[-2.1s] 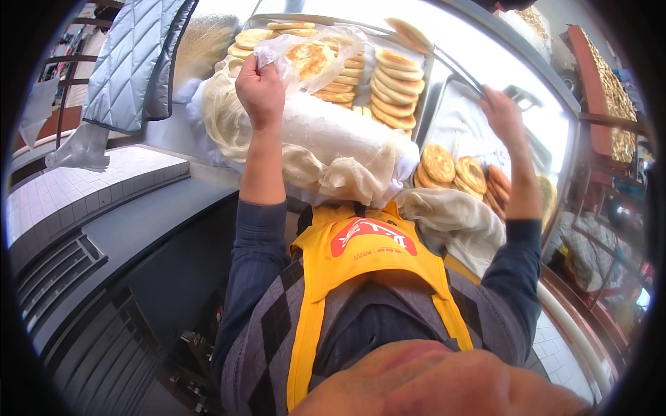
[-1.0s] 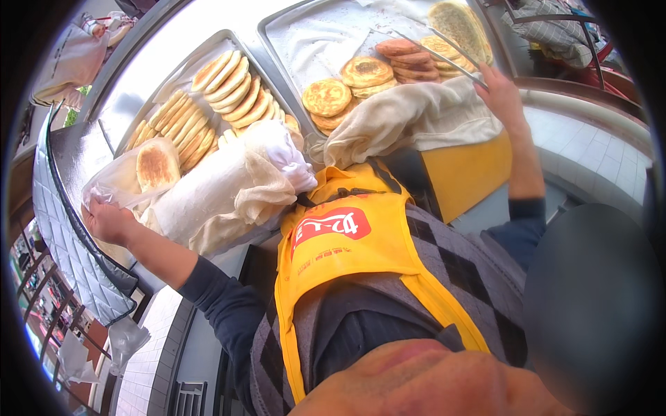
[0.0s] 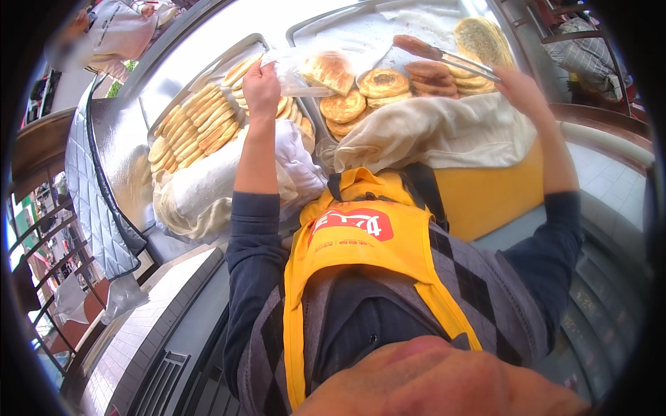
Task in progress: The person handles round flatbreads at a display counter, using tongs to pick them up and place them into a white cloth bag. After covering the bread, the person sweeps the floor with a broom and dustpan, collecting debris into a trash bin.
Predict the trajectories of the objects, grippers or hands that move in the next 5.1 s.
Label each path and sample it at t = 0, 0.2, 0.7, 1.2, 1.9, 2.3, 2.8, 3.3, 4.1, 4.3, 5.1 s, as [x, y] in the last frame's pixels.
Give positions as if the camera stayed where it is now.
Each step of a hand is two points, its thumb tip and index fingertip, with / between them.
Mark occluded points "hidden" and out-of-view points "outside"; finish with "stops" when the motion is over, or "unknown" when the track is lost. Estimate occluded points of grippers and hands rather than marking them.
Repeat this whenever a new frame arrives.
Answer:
metal tongs: [464, 63] [470, 57] [415, 83] [270, 84] [260, 89] [403, 65] [481, 82] [487, 62] [497, 89] [495, 89] [487, 91]
clear plastic bag: [310, 73] [314, 69] [286, 71] [292, 113] [282, 114] [295, 98] [306, 98] [306, 96] [305, 103] [307, 91] [298, 95]
pale round flatbread: [329, 70] [329, 72] [301, 79] hidden hidden [290, 92] [318, 97] [318, 99] [317, 103] [321, 96] [303, 90]
reddish-brown flatbread: [417, 47] [428, 14] [374, 32] [223, 75] [217, 88] [356, 26] [437, 59] [427, 59] stops
left hand: [270, 60]/[277, 62] [276, 56]/[275, 52] [232, 34]/[233, 38] [313, 132]/[314, 130] [289, 126]/[300, 128] [292, 118]/[301, 117] [264, 98]/[278, 93] [278, 101]/[289, 97] [264, 113]/[275, 109] [285, 94]/[291, 91] [302, 121]/[293, 108]
right hand: [498, 82]/[494, 66] [496, 104]/[491, 90] [440, 131]/[433, 124] [309, 97]/[309, 89] [301, 94]/[301, 89] [431, 104]/[426, 92] [516, 114]/[513, 101] [521, 97]/[520, 84] [527, 116]/[527, 87] [584, 113]/[590, 102] [501, 118]/[506, 95]

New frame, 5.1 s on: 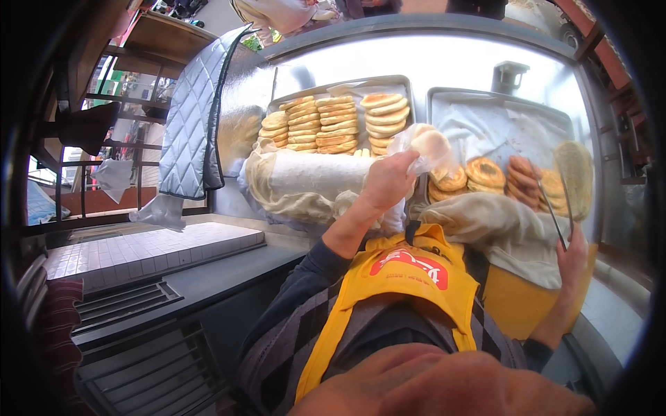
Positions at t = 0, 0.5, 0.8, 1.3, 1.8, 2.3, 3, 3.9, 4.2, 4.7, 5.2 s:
metal tongs: [561, 213] [560, 210] [559, 211] [560, 213] [557, 212] [554, 211] [552, 217] [533, 200] [568, 212] [481, 191] [485, 171]
clear plastic bag: [425, 149] [429, 148] [431, 146] [433, 150] [429, 149] [431, 147] [451, 121] [433, 143] [434, 154] [444, 160] [443, 151]
pale round flatbread: [430, 147] [435, 153] [437, 153] [437, 158] [437, 147] [438, 158] [462, 132] [448, 147] [449, 159] [450, 160] [453, 149]
left hand: [418, 170]/[416, 156] [412, 135]/[413, 128] [410, 140]/[413, 133] [431, 146]/[420, 139] [410, 162]/[416, 154] [413, 148]/[418, 142] [421, 73]/[430, 74] [394, 108]/[408, 102] [393, 118]/[403, 105] [420, 138]/[428, 121] [423, 147]/[432, 131]
right hand: [562, 241]/[574, 222] [561, 240]/[572, 222] [561, 244]/[573, 227] [563, 247]/[577, 228] [559, 247]/[572, 229] [555, 244]/[568, 225] [553, 248]/[567, 232] [539, 239]/[551, 222] [577, 245]/[589, 225] [512, 225]/[515, 205] [520, 197]/[518, 184]

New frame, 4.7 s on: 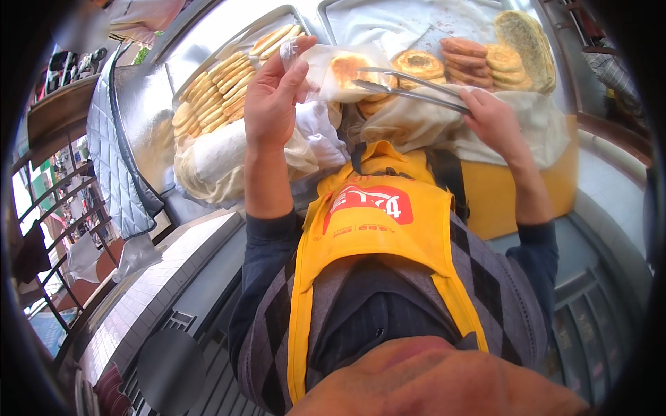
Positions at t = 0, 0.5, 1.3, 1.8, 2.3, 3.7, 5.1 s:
metal tongs: [416, 87] [411, 64] [550, 85] [537, 67] [538, 69] [479, 74] [498, 71]
clear plastic bag: [344, 73] [339, 64] [332, 75] [330, 79] [325, 84] [330, 79] [368, 52]
pale round flatbread: [352, 71] [351, 56] [350, 78] [348, 79] [330, 80] [349, 78] [377, 43]
reddish-brown flatbread: [464, 47] [464, 47] [464, 47] [464, 47] [464, 47] [464, 47] [432, 34]
left hand: [302, 64]/[306, 40] [311, 72]/[317, 48] [288, 80]/[278, 44] [294, 86]/[281, 49] [309, 87]/[296, 49] [292, 85]/[280, 48] [353, 65]/[342, 32]
right hand: [469, 114]/[463, 91] [466, 81]/[458, 67] [573, 118]/[578, 95] [578, 88]/[572, 76] [573, 86]/[567, 72] [525, 97]/[516, 76] [531, 105]/[529, 80]

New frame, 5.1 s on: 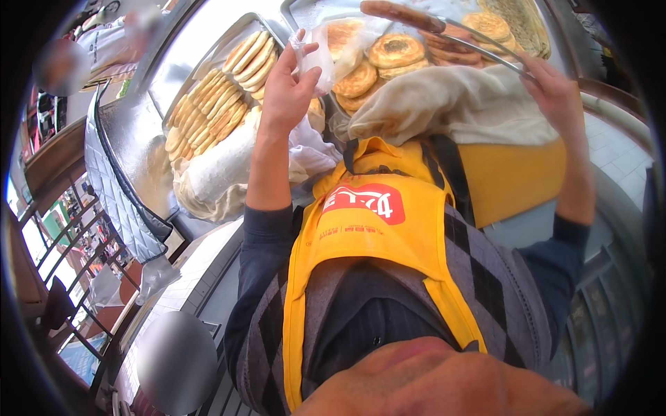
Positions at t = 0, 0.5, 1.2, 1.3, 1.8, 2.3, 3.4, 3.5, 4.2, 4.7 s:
metal tongs: [482, 45] [394, 42] [379, 58] [380, 34] [389, 61] [394, 70] [388, 54] [388, 56] [429, 47] [458, 51]
clear plastic bag: [333, 50] [304, 64] [311, 65] [312, 63] [316, 62] [316, 58] [317, 48] [318, 48] [327, 47] [297, 87]
pale round flatbread: [341, 37] [337, 46] [332, 58] [327, 57] [335, 60] [330, 63] [329, 46] [331, 45] [331, 57] [312, 106]
reddish-brown flatbread: [402, 16] [324, 50] [326, 46] [329, 40] [332, 47] [328, 45] [327, 30] [328, 31] [327, 42] [300, 84]
left hand: [319, 68]/[302, 34] [283, 75]/[262, 43] [292, 91]/[280, 58] [286, 89]/[273, 56] [286, 81]/[271, 46] [279, 80]/[266, 46] [281, 66]/[265, 34] [282, 66]/[266, 34] [292, 71]/[285, 45] [229, 77]/[213, 40]
right hand: [524, 79]/[519, 50] [453, 52]/[434, 26] [443, 65]/[421, 41] [444, 54]/[429, 26] [451, 76]/[433, 49] [445, 81]/[430, 60] [434, 69]/[423, 48] [434, 71]/[422, 50] [438, 88]/[442, 78] [454, 91]/[456, 87]

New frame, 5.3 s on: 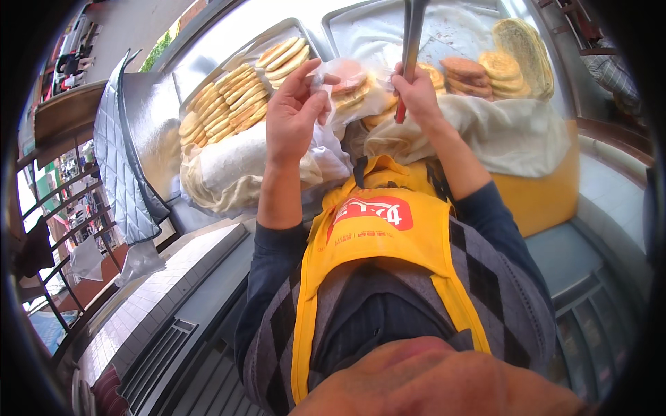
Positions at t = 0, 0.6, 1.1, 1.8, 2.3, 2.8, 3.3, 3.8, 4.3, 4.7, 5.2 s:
metal tongs: [412, 44] [360, 23] [518, 90] [545, 110] [575, 111] [555, 79] [582, 97] [563, 135] [543, 162] [555, 126] [540, 157]
clear plastic bag: [350, 89] [356, 76] outside outside outside outside [124, 6] [124, 6] [124, 6] hidden hidden
pale round flatbread: [352, 93] [306, 22] outside outside hidden hidden hidden hidden hidden hidden hidden
reddish-brown flatbread: [348, 76] [354, 80] outside hidden hidden hidden hidden hidden hidden hidden hidden
left hand: [324, 95]/[320, 62] [334, 62]/[341, 52] outside outside [280, 134]/[283, 123] [270, 172]/[268, 164] [244, 204]/[234, 187] outside [221, 400]/outside [287, 148]/[276, 132] [303, 149]/[292, 133]
right hand: [391, 78]/[391, 74] [372, 75]/[380, 75] [508, 124]/[514, 130] [541, 134]/[547, 141] [563, 115]/[567, 126] [558, 97]/[563, 109] [568, 101]/[571, 110] [550, 133]/[546, 141] [535, 159]/[537, 171] [544, 137]/[547, 147] [525, 157]/[536, 173]

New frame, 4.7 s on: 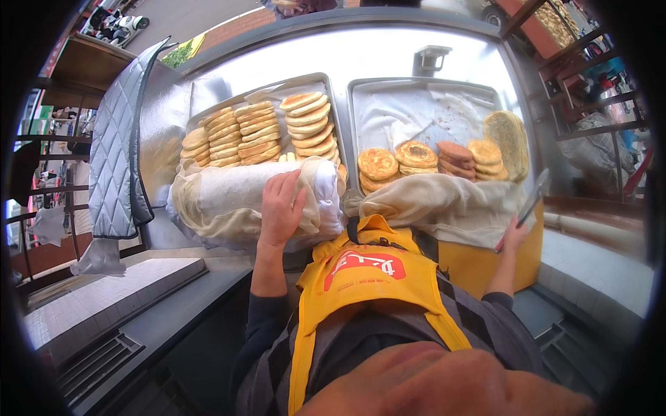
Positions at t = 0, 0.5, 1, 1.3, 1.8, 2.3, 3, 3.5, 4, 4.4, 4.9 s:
metal tongs: [527, 207] [509, 235] [506, 234] [503, 237] hidden hidden hidden hidden hidden hidden hidden
rolled white cloth cover: [253, 198] [253, 198] [253, 198] [259, 205] [258, 206] [253, 208] [266, 210] stops
small stack of pale flatbreads: hidden hidden hidden hidden [291, 160] [294, 163] [311, 101] [272, 95] [266, 98] [262, 97] [276, 80]
left hand: [304, 190]/[300, 171] [312, 196]/[307, 178] [278, 185]/[274, 173] [303, 176]/[290, 167] [308, 200]/[299, 189] [308, 206]/[300, 193] [271, 125]/[264, 109] [285, 125]/[280, 110] [272, 108]/[255, 91] [217, 140]/[206, 128] [222, 140]/[208, 139]
right hand: [515, 216]/[517, 225] [496, 235]/[504, 249] [491, 239]/[509, 254] [502, 223]/[517, 229] [287, 166]/[300, 153] [292, 174]/[298, 158] [322, 96]/[327, 84] [277, 83]/[280, 86] [271, 85]/[279, 85] [265, 93]/[270, 84] [271, 68]/[276, 74]

